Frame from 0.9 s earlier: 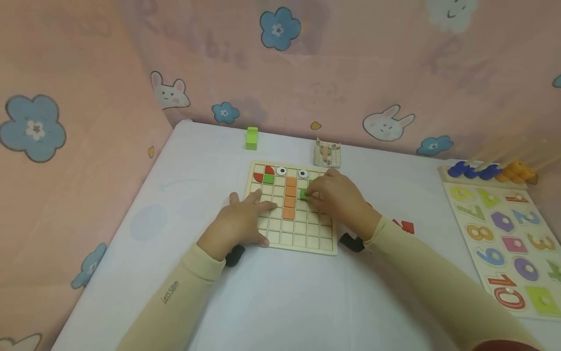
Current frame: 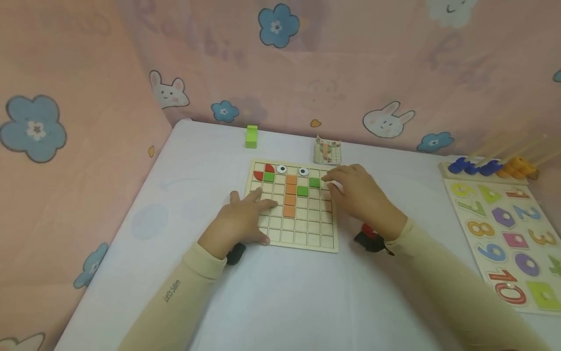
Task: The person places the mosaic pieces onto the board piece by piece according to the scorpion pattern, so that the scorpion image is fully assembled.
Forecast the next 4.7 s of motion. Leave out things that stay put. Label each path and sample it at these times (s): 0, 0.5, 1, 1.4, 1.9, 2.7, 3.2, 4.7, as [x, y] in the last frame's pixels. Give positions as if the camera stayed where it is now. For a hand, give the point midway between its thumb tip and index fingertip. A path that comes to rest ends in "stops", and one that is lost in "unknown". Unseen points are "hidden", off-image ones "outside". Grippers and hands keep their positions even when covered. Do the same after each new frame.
green square tile: hidden [380, 230] [371, 219] [368, 215] [327, 198] [277, 187] stops
right hand: [334, 184] [388, 231] [381, 228] [377, 225] [338, 204] [288, 192] [301, 185] [370, 208]

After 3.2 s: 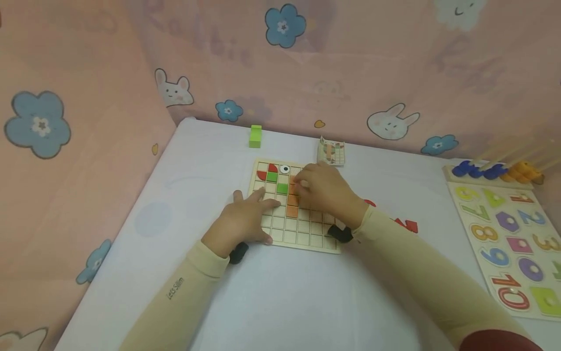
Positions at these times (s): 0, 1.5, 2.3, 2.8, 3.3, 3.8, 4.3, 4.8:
red quarter-circle tile: [370, 203] [366, 204] [364, 205] [348, 197] [306, 180] stops
right hand: [304, 186] [373, 210] [371, 211] [353, 205] [312, 184] [315, 185] [332, 169] [375, 213]

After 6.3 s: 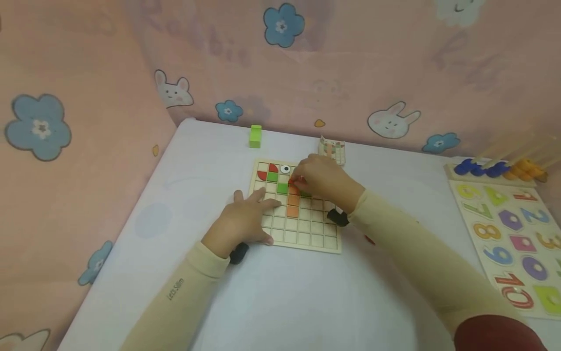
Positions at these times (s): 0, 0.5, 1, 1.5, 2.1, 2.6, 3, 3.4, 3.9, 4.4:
red quarter-circle tile: [370, 240] [370, 240] [370, 240] [370, 240] [375, 237] [368, 234] [323, 204] [281, 196] stops
right hand: [302, 184] [297, 183] [299, 185] [332, 170] [376, 243] [375, 239] [329, 213] [292, 203] [289, 204] [314, 197]

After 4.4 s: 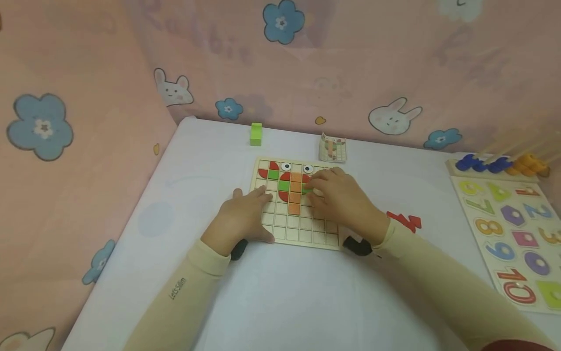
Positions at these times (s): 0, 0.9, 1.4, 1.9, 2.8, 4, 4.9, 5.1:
red quarter-circle tile: [392, 215] [387, 215] [385, 215] [373, 211] [305, 198] stops
red quarter-circle tile: [402, 218] [402, 218] [402, 218] [402, 218] [402, 218] [402, 218] [372, 201] [370, 200]
right hand: [315, 194] [387, 214] [389, 221] [377, 219] [312, 208] [407, 226] [380, 205] [377, 203]

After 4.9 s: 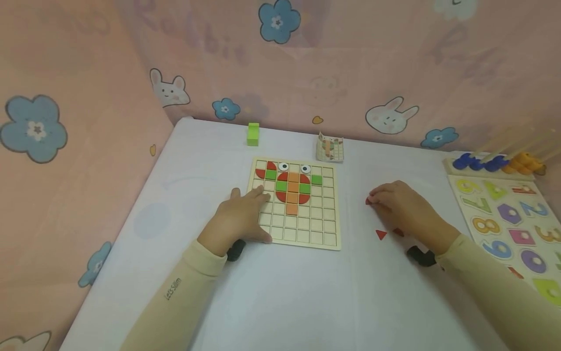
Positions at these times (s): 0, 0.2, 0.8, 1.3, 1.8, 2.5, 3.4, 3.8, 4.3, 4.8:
red quarter-circle tile: [369, 201] [367, 200] [320, 170] stops
red quarter-circle tile: [411, 219] [411, 219] [411, 219] [411, 219] [411, 219] [411, 219] [394, 202] [390, 203] [386, 200] [330, 180]
right hand: [377, 204] [375, 203] [329, 174] [327, 176] [336, 170] [409, 210] [393, 204] [395, 208] [388, 204] [339, 185]

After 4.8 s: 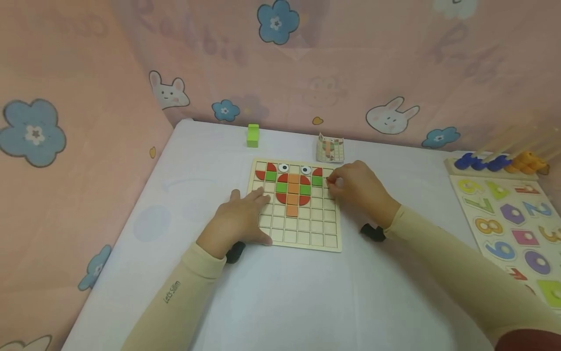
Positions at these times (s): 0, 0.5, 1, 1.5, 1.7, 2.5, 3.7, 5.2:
small red triangle tile: [382, 236] [382, 236] [382, 236] [382, 236] [382, 236] [380, 233] [307, 224] [304, 226]
right hand: [339, 185] [335, 187] [337, 185] [352, 173] [370, 193] [385, 238] [316, 227] [392, 227]

